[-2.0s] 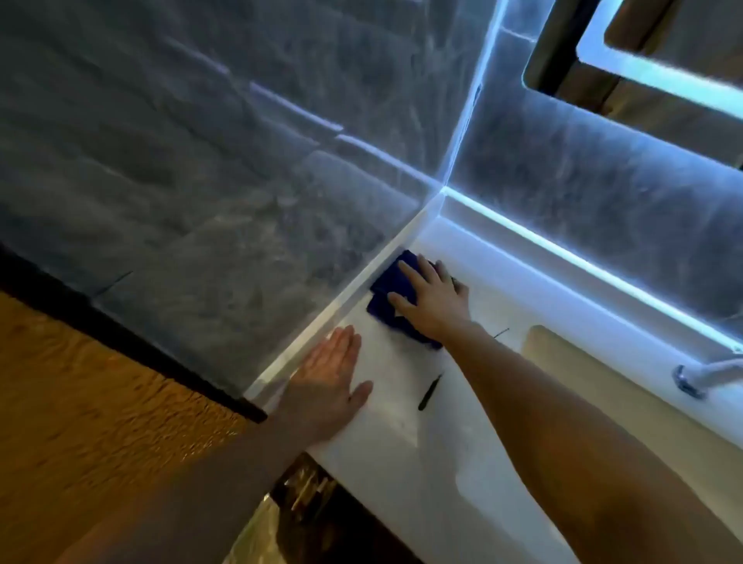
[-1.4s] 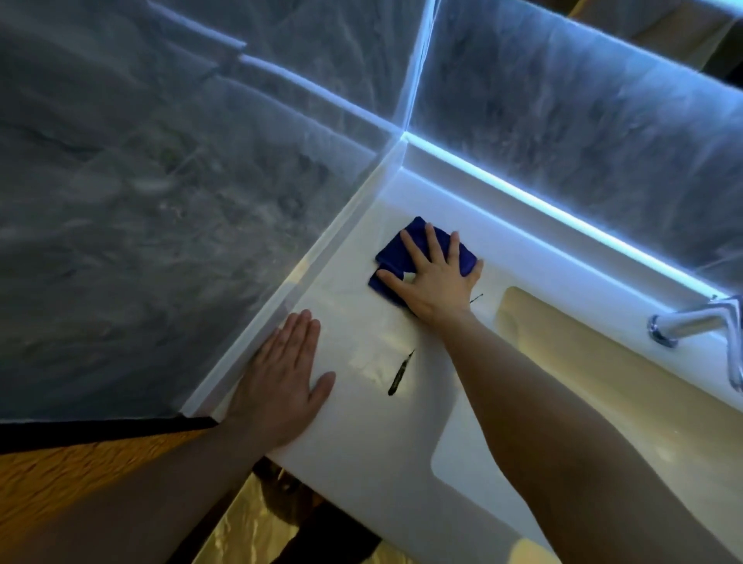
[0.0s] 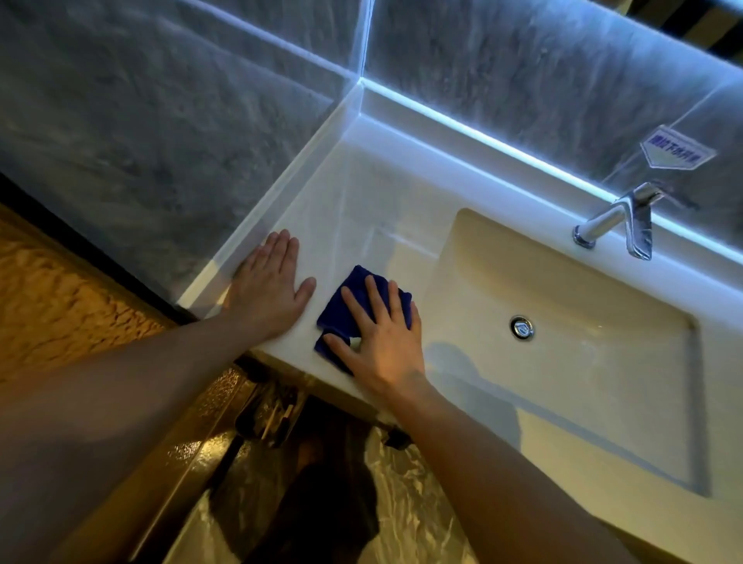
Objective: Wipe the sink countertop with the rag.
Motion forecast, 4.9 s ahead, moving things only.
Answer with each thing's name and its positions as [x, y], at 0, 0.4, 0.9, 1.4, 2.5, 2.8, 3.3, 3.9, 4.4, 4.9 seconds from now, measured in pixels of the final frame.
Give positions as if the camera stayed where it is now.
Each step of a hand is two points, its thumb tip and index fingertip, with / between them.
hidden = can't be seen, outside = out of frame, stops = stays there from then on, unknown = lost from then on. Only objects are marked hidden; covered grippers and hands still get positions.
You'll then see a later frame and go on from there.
dark blue rag: [360, 312] [353, 365] [390, 338] [370, 242] [419, 402] [475, 423] [395, 377] [539, 448] [633, 496] outside
left hand: [312, 276]/[290, 236] [310, 279]/[289, 239] [304, 292]/[289, 250] [300, 286]/[290, 249] [300, 292]/[288, 252] [301, 292]/[288, 252] [301, 291]/[288, 252] [301, 292]/[288, 253] [335, 308]/[318, 280] [654, 481]/[634, 429]
right hand: [330, 330]/[349, 285] [339, 389]/[342, 341] [400, 307]/[385, 314] [354, 234]/[354, 219] [408, 402]/[419, 374] [469, 419]/[481, 398] [379, 372]/[404, 351] [534, 443]/[545, 422] [635, 490]/[628, 462] outside

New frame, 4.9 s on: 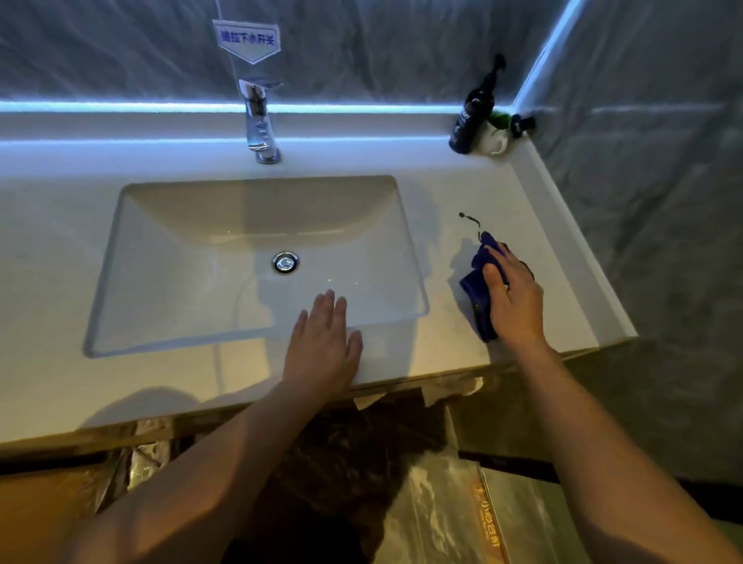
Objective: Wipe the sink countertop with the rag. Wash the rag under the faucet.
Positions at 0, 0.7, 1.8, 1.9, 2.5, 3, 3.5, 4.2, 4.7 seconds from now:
dark blue rag: [484, 285] [456, 189] [464, 352] [467, 345] [494, 209] [437, 255] [507, 316] [337, 331] [269, 231]
left hand: [355, 328]/[340, 295] [371, 328]/[346, 298] [367, 335]/[341, 315] [367, 335]/[342, 314] [366, 331]/[342, 307] [369, 330]/[343, 308] [365, 336]/[342, 314] [291, 268]/[307, 265] [246, 203]/[254, 213]
right hand: [490, 268]/[487, 251] [431, 196]/[435, 177] [455, 353]/[442, 336] [463, 336]/[453, 319] [477, 207]/[485, 189] [421, 272]/[418, 244] [487, 330]/[488, 300] [346, 304]/[334, 299] [273, 187]/[243, 208]

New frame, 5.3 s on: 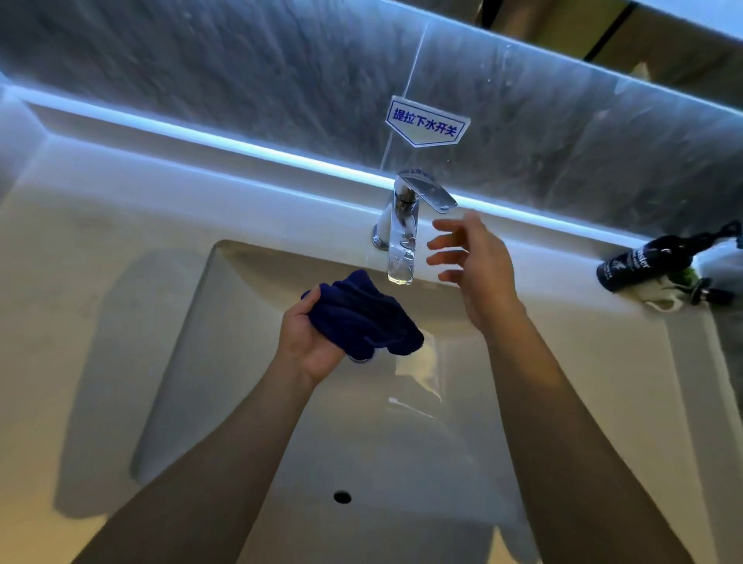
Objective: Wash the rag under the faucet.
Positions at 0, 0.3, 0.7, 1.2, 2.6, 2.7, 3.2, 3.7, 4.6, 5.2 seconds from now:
dark blue rag: [362, 317] [378, 329] [378, 342] [381, 350] [386, 353] [385, 349] [380, 353] [382, 338] [380, 339] [380, 366]
left hand: [326, 291]/[347, 287] [344, 301]/[362, 297] [353, 307]/[369, 312] [367, 317]/[372, 327] [383, 319]/[379, 326] [393, 316]/[384, 328] [370, 289]/[373, 314] [390, 324]/[384, 316] [368, 314]/[368, 314] [378, 296]/[374, 320]
right hand: [470, 214]/[432, 234] [457, 162]/[436, 196] [402, 327]/[385, 337] [395, 311]/[383, 313] [398, 320]/[374, 333] [390, 313]/[365, 325] [378, 311]/[376, 324] [382, 310]/[372, 319] [392, 311]/[392, 315] [377, 297]/[365, 318]

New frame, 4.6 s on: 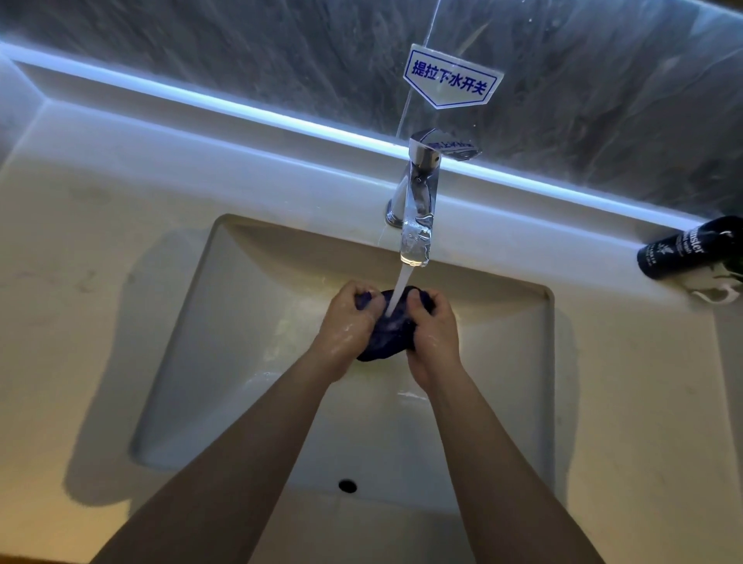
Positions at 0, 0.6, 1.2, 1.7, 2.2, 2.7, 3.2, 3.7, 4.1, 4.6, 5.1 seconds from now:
dark blue rag: [391, 324] [390, 354] [388, 326] [392, 338] [393, 325] [391, 345] [389, 323] [393, 347] [387, 317] [400, 305] [383, 329]
left hand: [378, 298]/[378, 298] [390, 279]/[385, 305] [374, 294]/[372, 300] [391, 280]/[390, 302] [375, 286]/[372, 300] [400, 271]/[394, 290] [365, 298]/[372, 298] [398, 272]/[397, 285] [374, 271]/[377, 295] [411, 294]/[408, 301] [367, 285]/[374, 309]
right hand: [405, 296]/[405, 300] [389, 280]/[375, 302] [407, 300]/[398, 300] [377, 287]/[372, 301] [409, 302]/[404, 300] [386, 275]/[375, 291] [410, 303]/[406, 296] [381, 279]/[376, 296] [400, 294]/[395, 299] [401, 281]/[385, 298] [388, 299]/[393, 312]

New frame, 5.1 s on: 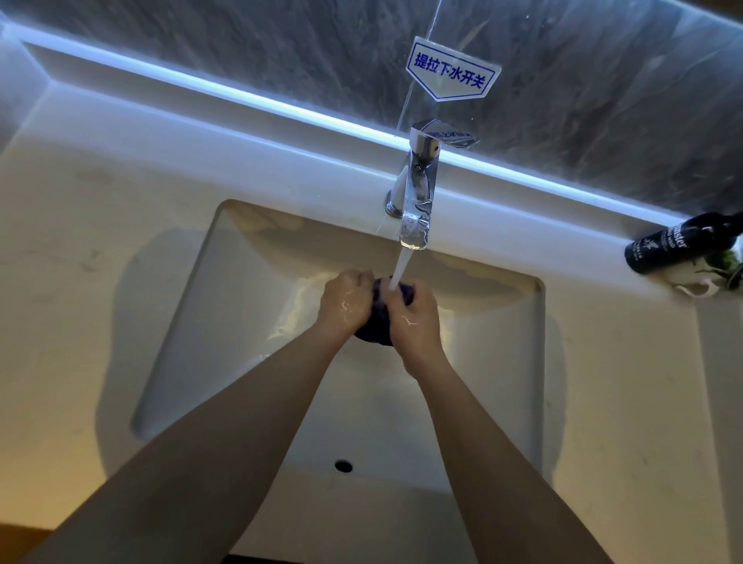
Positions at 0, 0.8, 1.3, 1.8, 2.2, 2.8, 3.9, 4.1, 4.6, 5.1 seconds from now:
dark blue rag: [381, 314] [395, 328] [388, 301] [394, 320] [381, 305] [394, 285] [385, 323] [384, 330] [389, 309] [388, 333]
left hand: [366, 272]/[373, 295] [396, 260]/[387, 282] [378, 266]/[376, 277] [399, 256]/[391, 276] [364, 262]/[370, 280] [409, 266]/[395, 278] [418, 267]/[410, 276] [398, 268]/[394, 279] [376, 269]/[377, 288] [393, 257]/[388, 280]
right hand: [387, 285]/[390, 298] [388, 262]/[380, 279] [408, 287]/[408, 278] [385, 259]/[371, 274] [385, 282]/[390, 292] [388, 268]/[375, 284] [396, 263]/[381, 274] [382, 272]/[371, 280] [408, 277]/[403, 278] [378, 268]/[371, 279]

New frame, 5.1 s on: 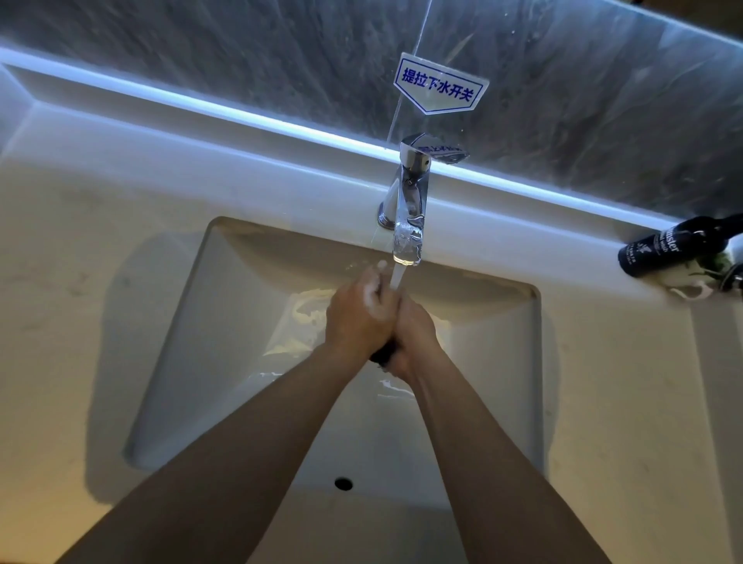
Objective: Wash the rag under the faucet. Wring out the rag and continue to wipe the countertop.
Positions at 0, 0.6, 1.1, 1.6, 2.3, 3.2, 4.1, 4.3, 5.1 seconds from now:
dark blue rag: [384, 348] [382, 316] [380, 343] [394, 318] [379, 327] [383, 315] [378, 340] [382, 327] [392, 361]
left hand: [387, 271]/[383, 294] [376, 282]/[368, 290] [379, 273]/[381, 293] [391, 287]/[386, 299] [379, 284]/[388, 298] [362, 277]/[395, 288] [358, 287]/[392, 320] [379, 296]/[398, 309] [392, 298]/[383, 325]
right hand: [372, 282]/[366, 293] [394, 290]/[386, 289] [372, 287]/[364, 293] [393, 288]/[390, 287] [392, 294]/[383, 310] [436, 213]/[452, 170] [377, 299]/[377, 306] [387, 295]/[385, 294] [374, 314]/[369, 325]

